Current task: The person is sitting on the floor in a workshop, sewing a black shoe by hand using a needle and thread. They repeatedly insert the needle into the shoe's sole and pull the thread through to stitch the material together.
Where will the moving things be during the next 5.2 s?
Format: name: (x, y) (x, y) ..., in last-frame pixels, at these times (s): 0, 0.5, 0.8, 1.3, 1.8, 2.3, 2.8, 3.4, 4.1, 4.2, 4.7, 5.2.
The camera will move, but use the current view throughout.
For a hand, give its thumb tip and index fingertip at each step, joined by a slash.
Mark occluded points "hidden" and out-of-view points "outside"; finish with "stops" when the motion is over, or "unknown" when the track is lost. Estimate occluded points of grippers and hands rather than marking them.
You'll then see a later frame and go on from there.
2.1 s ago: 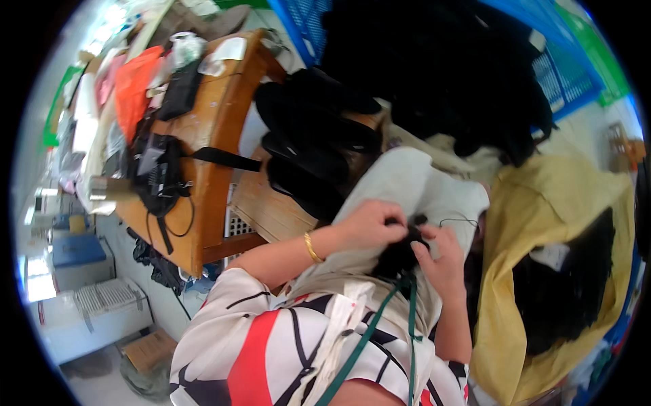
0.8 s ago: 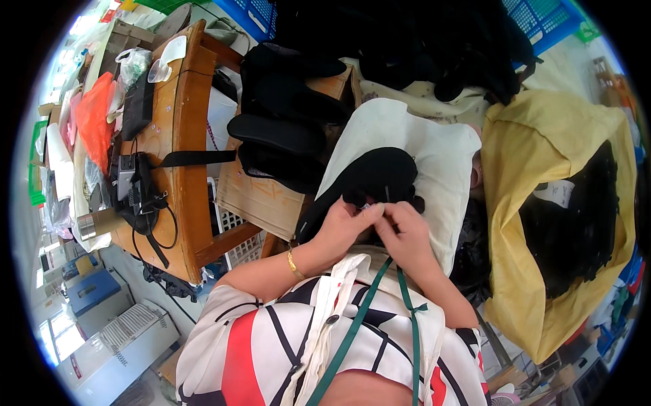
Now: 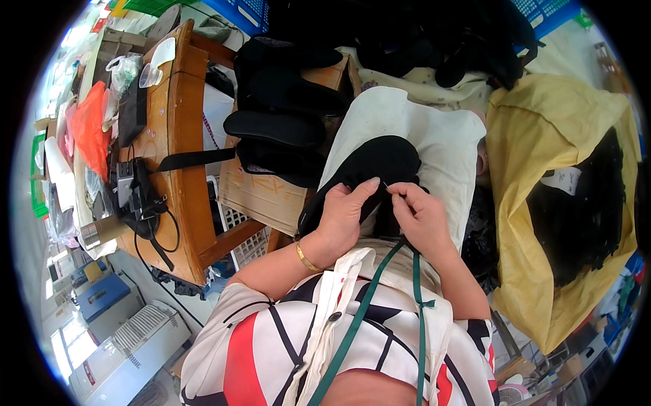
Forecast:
black cloth shoe: (364, 175) (365, 175) (364, 176) (355, 178) (404, 173) (406, 174) (410, 184) (403, 183) (404, 182) stops
sewing needle with black thread: (386, 186) (385, 185) (384, 186) (383, 174) (467, 194) (488, 206) (544, 243) (531, 230) (404, 212) (404, 212) (405, 213) (412, 221)
small black bow with rhinestone: hidden hidden hidden hidden (404, 193) (397, 183) (394, 193) (389, 202) (400, 211) (400, 211) (399, 211) (408, 220)
left hand: (375, 180)/(377, 179) (376, 179)/(379, 179) (373, 179)/(374, 182) (383, 190)/(388, 184) (403, 202)/(405, 188) (409, 198)/(396, 194) (402, 210)/(394, 193) (393, 211)/(389, 205) (392, 204)/(398, 205) (393, 204)/(399, 205) (394, 205)/(400, 203) (405, 220)/(406, 216)
right hand: (397, 198)/(393, 190) (391, 196)/(390, 190) (392, 196)/(390, 190) (396, 182)/(398, 175) (486, 185)/(474, 184) (493, 206)/(487, 207) (545, 242)/(539, 242) (526, 227)/(527, 221) (414, 227)/(412, 218) (415, 226)/(412, 218) (417, 226)/(414, 218) (414, 225)/(415, 227)

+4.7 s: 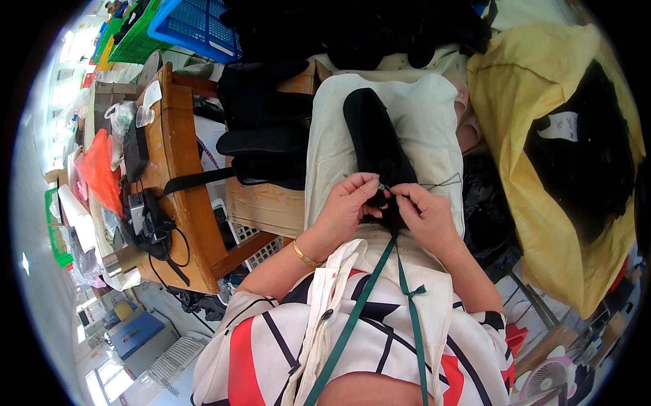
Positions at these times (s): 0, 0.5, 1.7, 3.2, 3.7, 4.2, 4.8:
sewing needle with black thread: (387, 188) (399, 196) (389, 172) (469, 147) (382, 183) (379, 193) (380, 195)
small black bow with rhinestone: (381, 188) (392, 194) (369, 182) (369, 194) hidden hidden hidden
left hand: (374, 182)/(381, 180) (389, 195)/(391, 191) (370, 187)/(372, 181) (365, 199)/(365, 192) (365, 203)/(366, 197) (365, 212)/(369, 202) (368, 211)/(370, 203)
right hand: (402, 198)/(397, 191) (401, 199)/(403, 202) (392, 178)/(393, 170) (473, 149)/(469, 145) (387, 190)/(387, 189) (396, 200)/(388, 192) (397, 201)/(389, 193)

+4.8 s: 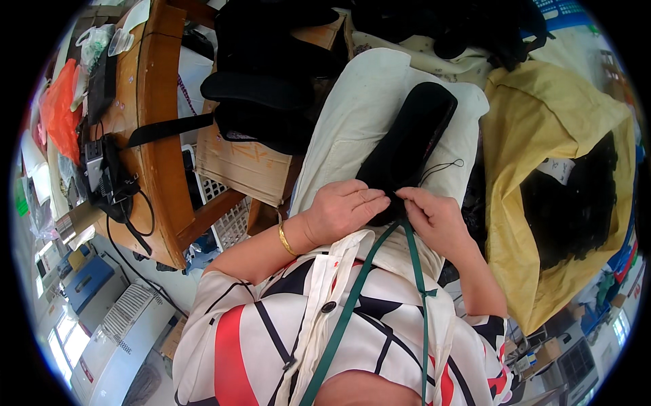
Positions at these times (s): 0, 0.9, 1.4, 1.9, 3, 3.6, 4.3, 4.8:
sewing needle with black thread: (394, 193) (384, 183) (487, 145) (433, 172) (393, 196) (389, 187) (409, 166) (547, 144)
right hand: (410, 205)/(403, 193) (391, 187)/(389, 179) (497, 149)/(485, 159) (437, 182)/(434, 175) (397, 211)/(399, 204) (393, 192)/(397, 185) (416, 141)/(412, 154) unknown

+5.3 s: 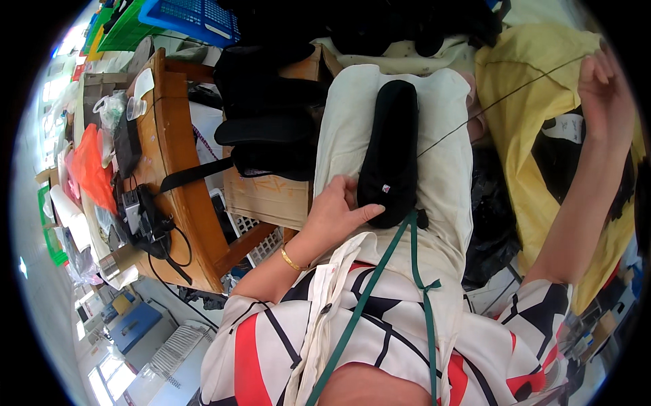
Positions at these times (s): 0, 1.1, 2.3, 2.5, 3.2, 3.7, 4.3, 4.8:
black cloth shoe: (390, 153) (386, 168) (372, 162) (373, 160) (373, 156) (376, 162) (376, 163) (379, 172)
sewing needle with black thread: (596, 51) (545, 177) (399, 122) (394, 119) (403, 141) (375, 125) (392, 149) (407, 185)
small black bow with rhinestone: (386, 189) hidden (380, 138) (378, 141) (372, 125) (378, 125) hidden hidden
left hand: (378, 205)/(356, 196) (387, 90)/(375, 87) (370, 149)/(368, 139) (369, 152)/(367, 140) (360, 123)/(361, 114) (376, 134)/(375, 120) (374, 130)/(376, 119) (373, 145)/(372, 133)

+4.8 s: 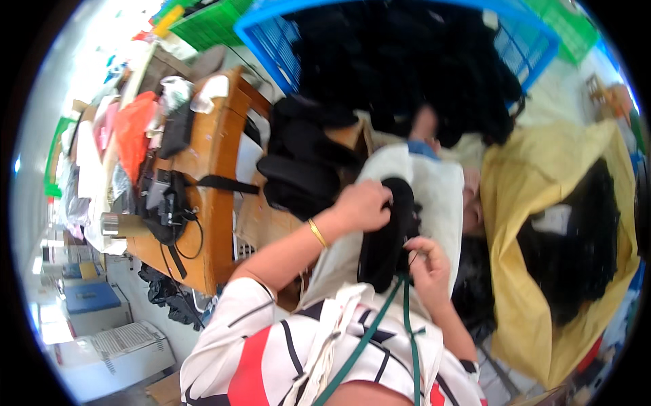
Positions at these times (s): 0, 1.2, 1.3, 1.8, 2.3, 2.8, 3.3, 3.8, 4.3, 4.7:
sewing needle with black thread: (407, 245) (386, 207) (386, 207) (387, 206) (391, 206) (390, 206) (391, 196) (412, 193) (478, 208) (422, 189)
left hand: (385, 210)/(386, 201) (385, 195)/(380, 199) (384, 195)/(381, 199) (384, 196)/(381, 202) (385, 197)/(382, 202) (385, 197)/(384, 202) (385, 197)/(382, 202) (388, 198)/(378, 204) (390, 198)/(391, 192) (382, 212)/(392, 194)
right hand: (414, 255)/(412, 248) (389, 222)/(388, 220) (389, 221)/(387, 220) (388, 217)/(391, 213) (396, 213)/(397, 212) (394, 213)/(395, 211) (397, 198)/(398, 198) (416, 184)/(410, 189) (481, 214)/(485, 206) (423, 192)/(424, 193)

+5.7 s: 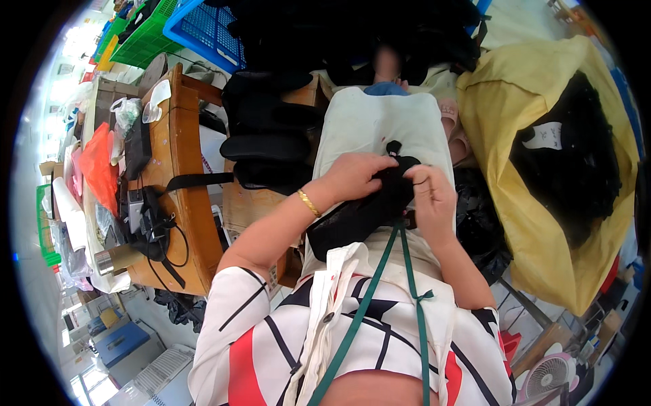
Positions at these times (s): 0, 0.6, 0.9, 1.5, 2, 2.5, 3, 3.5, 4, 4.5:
black cloth shoe: (364, 208) (373, 214) (370, 205) (370, 191) (368, 188) (365, 185) (368, 190) (375, 190) stops
sewing needle with black thread: (406, 174) (414, 200) (477, 200) (395, 150) (441, 126) (524, 159) (561, 183) (619, 237) (503, 219) (396, 150)
left hand: (379, 178)/(395, 163) (409, 197)/(397, 203) (382, 176)/(379, 181) (384, 159)/(381, 160) (368, 154)/(367, 158) (376, 152)/(357, 156) (383, 157)/(374, 143) (412, 152)/(393, 159) (395, 152)/(394, 159) (386, 161)/(379, 161)
right hand: (418, 174)/(413, 176) (410, 215)/(414, 213) (472, 209)/(470, 203) (409, 161)/(403, 158) (444, 123)/(442, 126) (528, 156)/(527, 160) (548, 156)/(548, 161) (621, 267)/(619, 257) (503, 219)/(501, 221) (404, 154)/(406, 151)

